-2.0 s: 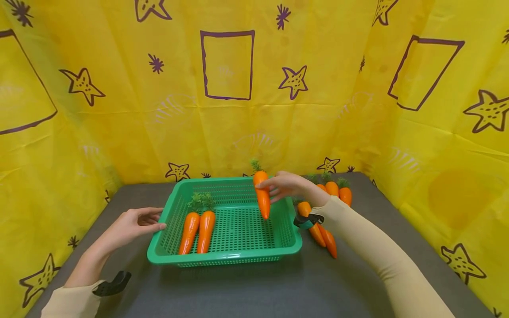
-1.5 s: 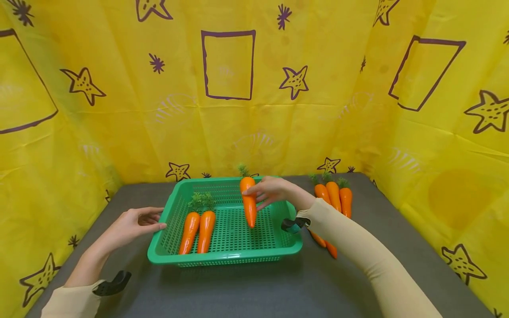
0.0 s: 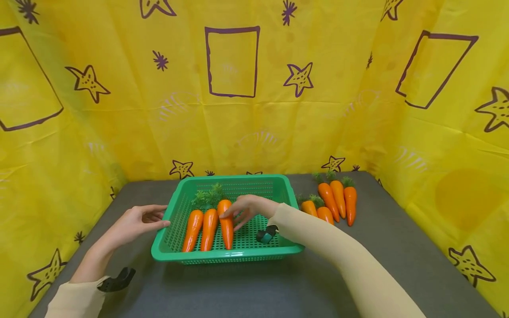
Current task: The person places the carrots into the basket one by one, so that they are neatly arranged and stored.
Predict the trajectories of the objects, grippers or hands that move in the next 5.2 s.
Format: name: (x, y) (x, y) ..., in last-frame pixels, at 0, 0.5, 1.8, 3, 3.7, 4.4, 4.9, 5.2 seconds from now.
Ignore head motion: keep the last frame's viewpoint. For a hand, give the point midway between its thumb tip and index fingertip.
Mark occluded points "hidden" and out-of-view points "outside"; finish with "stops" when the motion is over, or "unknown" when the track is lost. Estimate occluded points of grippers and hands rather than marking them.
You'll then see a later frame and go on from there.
right hand: (222, 213) (218, 224) (234, 208) (277, 183) (319, 177) (346, 183) (354, 191) (355, 195)

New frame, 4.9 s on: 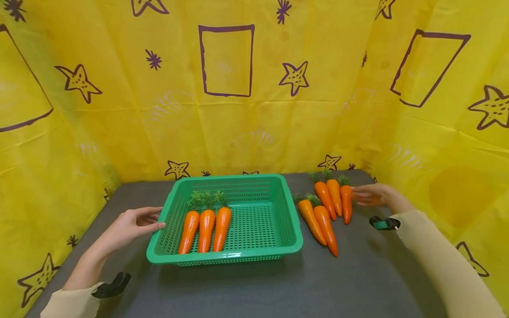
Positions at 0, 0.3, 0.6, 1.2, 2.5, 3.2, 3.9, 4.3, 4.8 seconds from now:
orange toy carrot with green top: (347, 203) (347, 203) (347, 203) (346, 203) (351, 206) (356, 205) (351, 198) (341, 193) (323, 193)
right hand: (350, 190) (351, 193) (348, 195) (346, 197) (350, 199) (351, 200) (348, 192) (336, 189) (317, 186)

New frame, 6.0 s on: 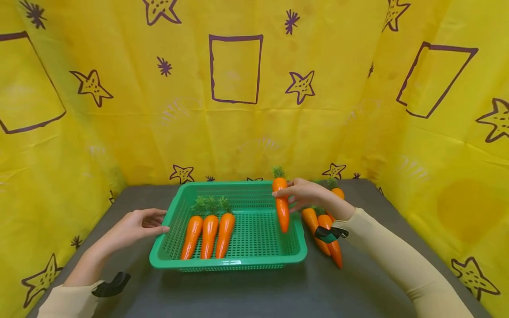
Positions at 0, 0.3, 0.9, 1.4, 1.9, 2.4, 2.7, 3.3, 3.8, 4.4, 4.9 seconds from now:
orange toy carrot with green top: (282, 203) (273, 206) (256, 214) (247, 223) (245, 227) (245, 230) (245, 231) (240, 234) stops
right hand: (274, 197) (264, 200) (248, 210) (239, 220) (236, 223) (237, 227) (237, 229) (238, 230) (243, 228) (256, 207) (281, 199)

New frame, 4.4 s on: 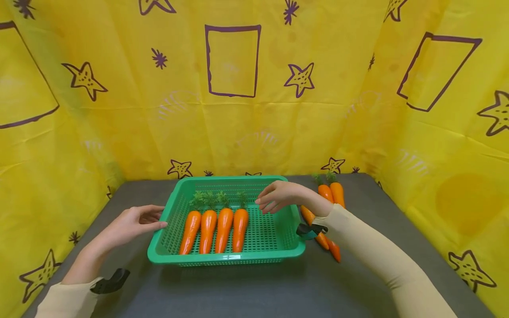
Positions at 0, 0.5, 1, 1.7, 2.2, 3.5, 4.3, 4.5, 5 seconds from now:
orange toy carrot with green top: (332, 245) (332, 245) (332, 245) (332, 245) (332, 245) (332, 233) (335, 231) (336, 231) (338, 225)
right hand: (254, 203) (280, 195) (307, 191) (330, 204) (334, 216) (327, 233) (331, 230) (332, 228) (334, 222)

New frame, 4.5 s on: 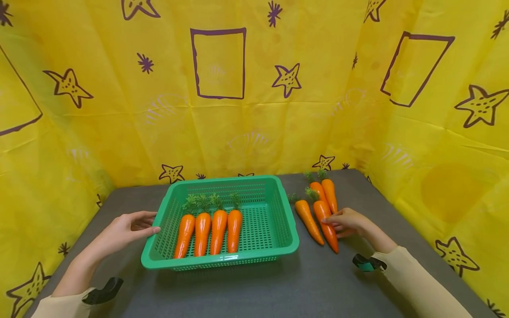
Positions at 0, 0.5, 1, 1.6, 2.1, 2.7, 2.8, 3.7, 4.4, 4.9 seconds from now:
orange toy carrot with green top: (326, 225) (328, 219) (328, 214) (325, 206) (318, 200) (299, 199) (295, 198) (272, 199) (258, 207) (253, 216)
right hand: (324, 224) (326, 217) (326, 211) (323, 202) (316, 194) (295, 191) (291, 191) (267, 196) (251, 207) (247, 215)

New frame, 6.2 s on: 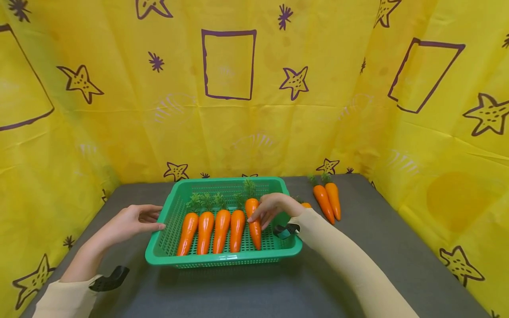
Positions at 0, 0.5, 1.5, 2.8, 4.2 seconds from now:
right hand: (248, 223) (250, 218) (250, 221) (285, 188) (312, 210)

